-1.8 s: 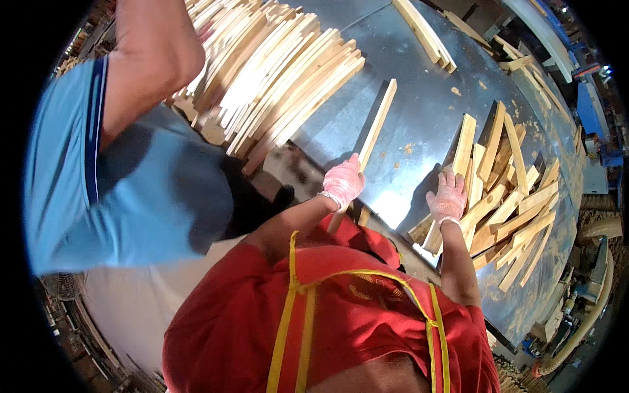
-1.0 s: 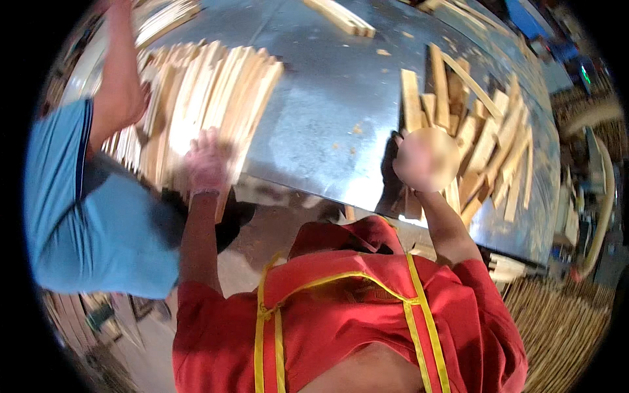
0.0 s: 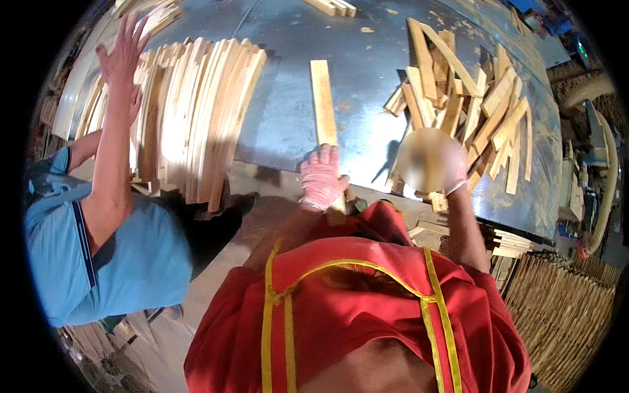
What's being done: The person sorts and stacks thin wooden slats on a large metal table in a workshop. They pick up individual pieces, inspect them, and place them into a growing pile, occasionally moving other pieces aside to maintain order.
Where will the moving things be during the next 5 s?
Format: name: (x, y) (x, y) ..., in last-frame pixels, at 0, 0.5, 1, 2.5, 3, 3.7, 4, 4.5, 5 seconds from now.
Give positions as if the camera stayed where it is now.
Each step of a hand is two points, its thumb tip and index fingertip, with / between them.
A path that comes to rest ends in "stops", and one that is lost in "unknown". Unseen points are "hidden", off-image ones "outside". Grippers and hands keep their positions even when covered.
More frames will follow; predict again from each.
flat pale wooden slat: (326, 133) (377, 129) (381, 119) (175, 97) hidden hidden hidden hidden hidden
knotted wooden slat: (445, 133) (412, 144) (400, 130) (184, 93) hidden hidden hidden hidden hidden
long wooden slat: hidden (429, 138) (427, 136) (190, 93) hidden hidden hidden hidden hidden
smooth wooden slat: hidden hidden hidden (408, 144) (410, 140) (346, 132) (345, 118) (324, 107) (304, 104)
tan wooden slat: (423, 59) (423, 59) (423, 59) (423, 59) (423, 59) (420, 59) (405, 64) (332, 102) (314, 99)
left hand: (347, 176)/(333, 144) (373, 170)/(357, 143) (378, 162)/(365, 133) (191, 106)/(177, 101) (159, 129)/(150, 123) (338, 160)/(330, 155) (343, 139)/(335, 142) (326, 144)/(312, 131) (307, 157)/(302, 127)
right hand: (436, 155)/(439, 144) (374, 177)/(400, 155) (421, 152)/(435, 131) (348, 181)/(357, 161) (397, 169)/(420, 155) (417, 96)/(428, 85) (400, 112)/(406, 95) (358, 175)/(359, 160) (431, 111)/(441, 96)

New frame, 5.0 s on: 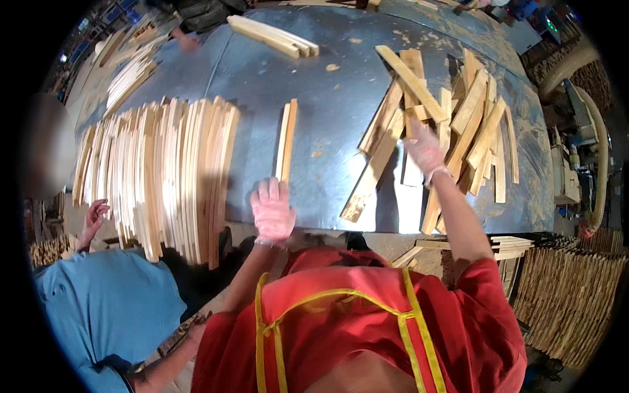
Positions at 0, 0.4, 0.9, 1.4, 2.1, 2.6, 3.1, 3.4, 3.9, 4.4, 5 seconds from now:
smooth wooden slat: (281, 157) (270, 168) (270, 168) (270, 168) (270, 168) (270, 168) (270, 168) (270, 168) (278, 155) (280, 158) (270, 156)
tan wooden slat: (289, 152) (316, 136) (371, 134) (334, 114) (311, 126) (311, 126) (306, 126) (309, 121) (272, 137) (287, 158) (276, 158)
curved wooden slat: (411, 83) (412, 89) (403, 68) hidden hidden hidden hidden hidden hidden hidden hidden
rough-ended wooden slat: (374, 167) (374, 167) (374, 167) (374, 167) (329, 108) (329, 109) (329, 109) (329, 109) (328, 114) (291, 154) (281, 155)
brown-streaked wooden slat: (380, 116) (380, 116) (380, 116) (380, 116) (380, 116) (402, 124) hidden hidden hidden hidden hidden
light wooden slat: hidden hidden hidden (414, 88) (442, 114) (418, 131) hidden hidden hidden hidden hidden
left hand: (291, 208)/(282, 181) (310, 197)/(311, 171) (362, 181)/(339, 160) (339, 161)/(329, 142) (349, 156)/(340, 129) (393, 187)/(387, 171) (340, 176)/(320, 152) (322, 184)/(303, 157) (276, 216)/(259, 191) (299, 203)/(280, 194) (284, 200)/(258, 184)
right hand: (405, 143)/(413, 124) (419, 128)/(418, 128) (405, 122)/(404, 119) (414, 118)/(416, 98) (423, 155)/(428, 140) (388, 164)/(390, 156) (453, 70)/(453, 69) (369, 153)/(372, 142) (318, 146)/(333, 121) (290, 217)/(291, 199) (412, 161)/(427, 144)

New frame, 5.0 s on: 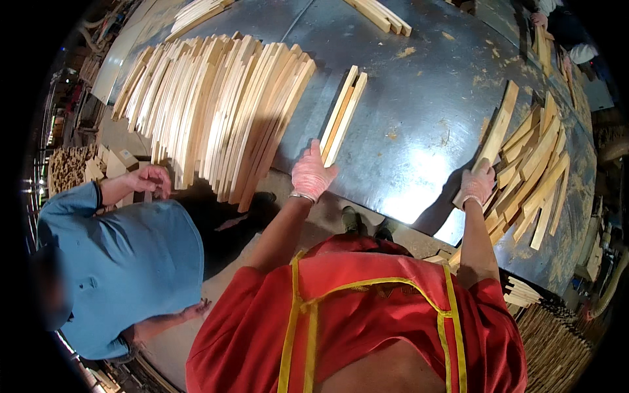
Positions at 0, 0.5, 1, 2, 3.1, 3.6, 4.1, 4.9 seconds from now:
smooth wooden slat: (334, 120) (330, 132) (314, 130) (327, 112) (328, 127) hidden hidden hidden
tan wooden slat: (339, 123) (336, 140) (324, 134) (334, 116) (338, 130) hidden hidden hidden
rough-ended wooden slat: (346, 122) (345, 135) (338, 136) (342, 118) (346, 138) (342, 140) (342, 133) (328, 123)
pale curved wooden slat: (490, 145) (351, 145) (346, 141) (352, 122) (345, 141) (346, 147) (347, 137) (328, 126)
slender wooden slat: hidden hidden (548, 188) (546, 169) (354, 135) (354, 136) (358, 137) (357, 146)
left hand: (335, 167)/(314, 143) (314, 199)/(303, 189) (304, 210)/(302, 198) (337, 173)/(313, 148) (324, 177)/(316, 166) (250, 164)/(240, 147) (344, 184)/(326, 163) (323, 172)/(309, 157)
right hand: (469, 171)/(488, 160) (345, 176)/(358, 158) (333, 177)/(352, 161) (531, 191)/(541, 185) (346, 155)/(365, 141) (347, 156)/(363, 142) (352, 162)/(357, 150) (348, 165)/(363, 153)

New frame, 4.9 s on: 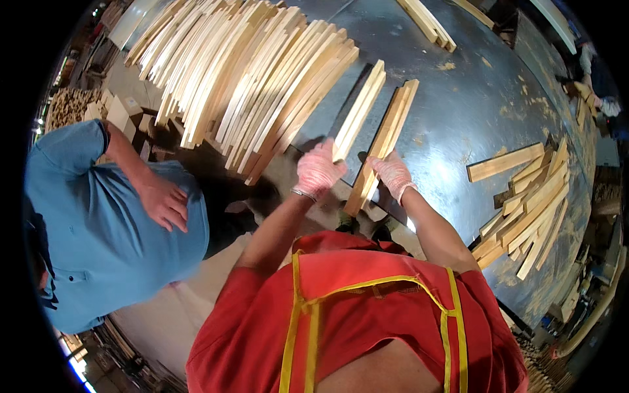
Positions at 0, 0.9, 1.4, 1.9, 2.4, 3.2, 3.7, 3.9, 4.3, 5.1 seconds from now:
slender wooden slat: (387, 142) (349, 109) (315, 106) hidden hidden hidden hidden hidden hidden hidden
reddish-grained wooden slat: (505, 162) (505, 162) (505, 162) (514, 161) (473, 182) (408, 143) (396, 138) (382, 125) (352, 94) hidden
golden wooden slat: hidden hidden hidden (552, 189) (549, 192) (425, 154) (403, 141) (389, 127) (359, 95) hidden
left hand: (341, 161)/(330, 142) (353, 140)/(341, 121) (300, 111)/(296, 86) (333, 132)/(332, 103) (419, 210)/(422, 184) (385, 194)/(376, 173) (382, 181)/(371, 170) (363, 173)/(353, 161) (336, 146)/(317, 135) (249, 95)/(234, 73)
right hand: (369, 160)/(384, 151) (346, 175)/(349, 152) (371, 189)/(379, 170) (477, 172)/(479, 149) (517, 210)/(531, 210) (401, 200)/(413, 183) (388, 206)/(387, 181) (394, 205)/(392, 182) (408, 208)/(409, 186) (485, 216)/(499, 211)

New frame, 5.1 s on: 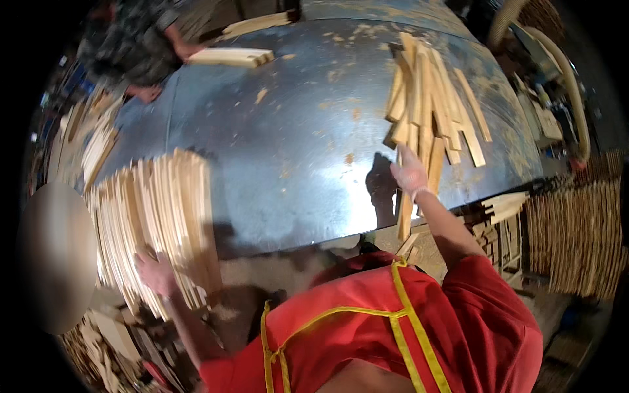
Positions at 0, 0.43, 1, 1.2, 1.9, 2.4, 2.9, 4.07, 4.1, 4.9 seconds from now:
orange-brown wooden slat: (407, 192) (406, 187) (355, 164) (326, 158) (298, 173) hidden hidden hidden hidden hidden
flat wooden slat: hidden (427, 91) (419, 75) (361, 132) (322, 173) (321, 170) (309, 175) (210, 214) (210, 213) hidden
yellowish wooden slat: hidden hidden hidden hidden (425, 74) (429, 73) (403, 92) (215, 210) (215, 209) hidden
long tan wooden slat: hidden hidden hidden hidden (410, 171) (410, 171) (410, 171) (380, 186) (374, 189) (222, 217)
left hand: (164, 243)/(144, 235) (351, 214)/(339, 191) (363, 183)/(361, 181) (341, 176)/(338, 170) (310, 198)/(309, 188) (348, 223)/(319, 201) (326, 211)/(320, 200) (221, 245)/(215, 236) (221, 244)/(215, 234) (259, 277)/(240, 264)
right hand: (396, 166)/(406, 148) (414, 133)/(432, 120) (407, 112)/(417, 98) (366, 172)/(370, 145) (324, 246)/(315, 233) (421, 81)/(434, 73) (408, 126)/(408, 129) (380, 187)/(387, 177) (372, 190)/(380, 179) (247, 233)/(244, 218)

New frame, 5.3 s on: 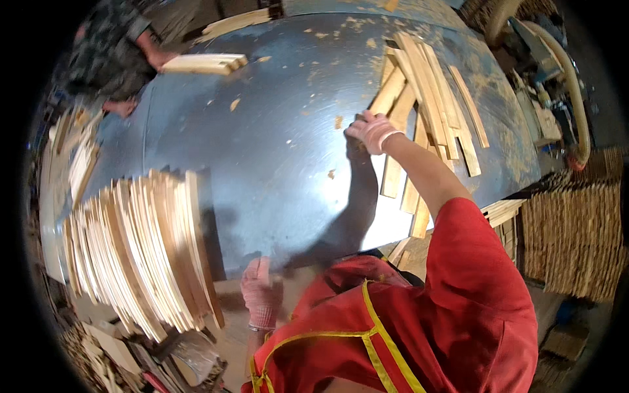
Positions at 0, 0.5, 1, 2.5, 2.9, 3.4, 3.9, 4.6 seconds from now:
small bunch of wooden slats: (387, 98) (384, 103) (389, 120) (256, 222) (208, 223) (203, 243) (195, 257) (195, 257)
broad wooden slat: hidden (437, 82) (413, 94) (261, 149) (267, 139) (260, 181) hidden hidden
long curved wooden slat: (423, 88) (423, 88) (423, 88) (423, 88) (423, 88) (423, 88) (423, 88) (305, 136)
left hand: (276, 276)/(264, 259) (373, 147)/(353, 115) (396, 161)/(386, 154) (291, 242)/(254, 238) (237, 265)/(212, 255) (223, 260)/(211, 251) outside (251, 358)/(244, 321)
right hand: (367, 144)/(350, 130) (426, 98)/(442, 90) (402, 121)/(415, 101) (283, 220)/(278, 204) (269, 174)/(264, 143) (278, 214)/(273, 186) (233, 266)/(227, 270) (318, 169)/(317, 139)

